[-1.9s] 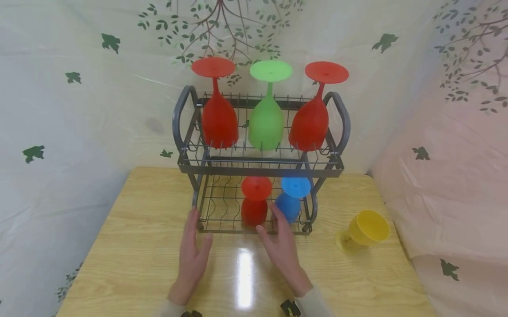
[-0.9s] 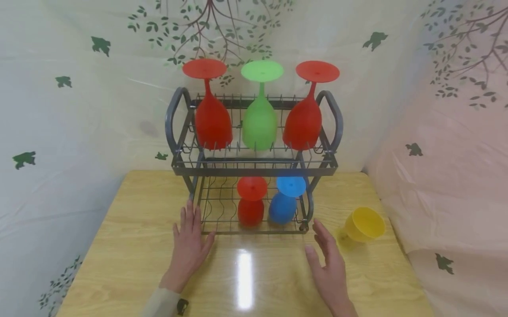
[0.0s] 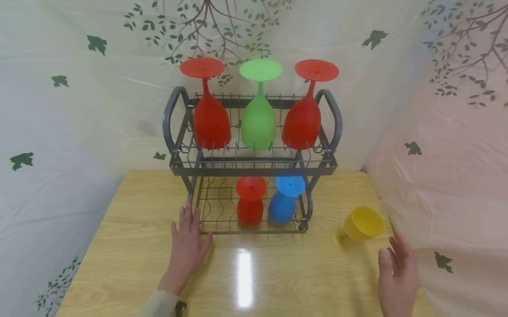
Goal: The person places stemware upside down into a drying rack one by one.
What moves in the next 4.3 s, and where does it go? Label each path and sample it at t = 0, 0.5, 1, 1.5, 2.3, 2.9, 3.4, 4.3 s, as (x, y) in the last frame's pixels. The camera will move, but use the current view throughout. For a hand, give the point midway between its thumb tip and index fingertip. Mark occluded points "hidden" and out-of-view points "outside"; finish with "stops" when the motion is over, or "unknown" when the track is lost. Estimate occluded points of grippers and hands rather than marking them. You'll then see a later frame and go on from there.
yellow plastic wine glass: (359, 226) (359, 226) (359, 226) (359, 226) (358, 225) (360, 226) (349, 230) (302, 240)
left hand: (206, 221) (211, 234) (214, 236) (213, 236) (213, 236) (213, 236) (212, 237) (216, 236)
right hand: (390, 240) (389, 242) (385, 241) (371, 234) (363, 225) (363, 228) (350, 234) (305, 243)

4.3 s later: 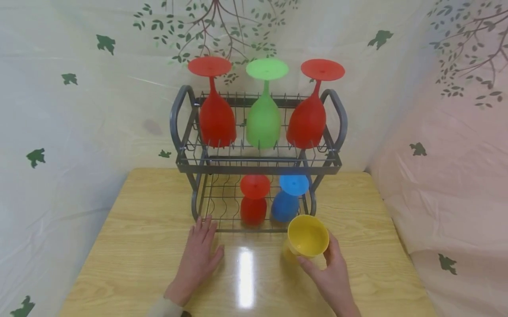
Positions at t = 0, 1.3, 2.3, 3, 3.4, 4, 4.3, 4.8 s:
yellow plastic wine glass: (306, 238) (263, 248) (259, 250) (254, 245) (252, 244) (254, 238) (259, 234) (268, 230)
left hand: (221, 233) (254, 245) (254, 249) (236, 240) (228, 239) (226, 233) (231, 231) (242, 230)
right hand: (308, 241) (267, 250) (263, 251) (290, 238) (295, 237) (298, 238) (299, 239) (286, 245)

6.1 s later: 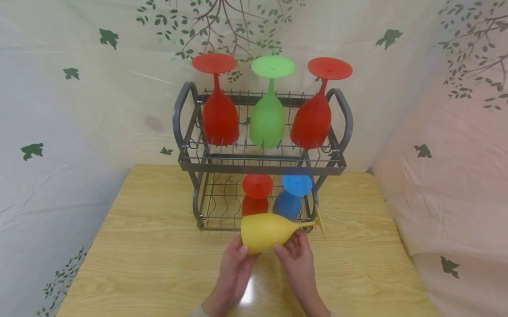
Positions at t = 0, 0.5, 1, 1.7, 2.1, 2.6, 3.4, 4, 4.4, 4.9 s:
yellow plastic wine glass: (275, 231) (276, 234) (271, 234) (263, 229) (257, 226) (244, 221) (225, 212) (220, 202) (217, 199) (216, 200)
left hand: (253, 237) (234, 231) (214, 228) (209, 230) (206, 238) unknown
right hand: (281, 234) (281, 235) (275, 237) (264, 231) (257, 229) (246, 226) (226, 215) (222, 206) (221, 205) unknown

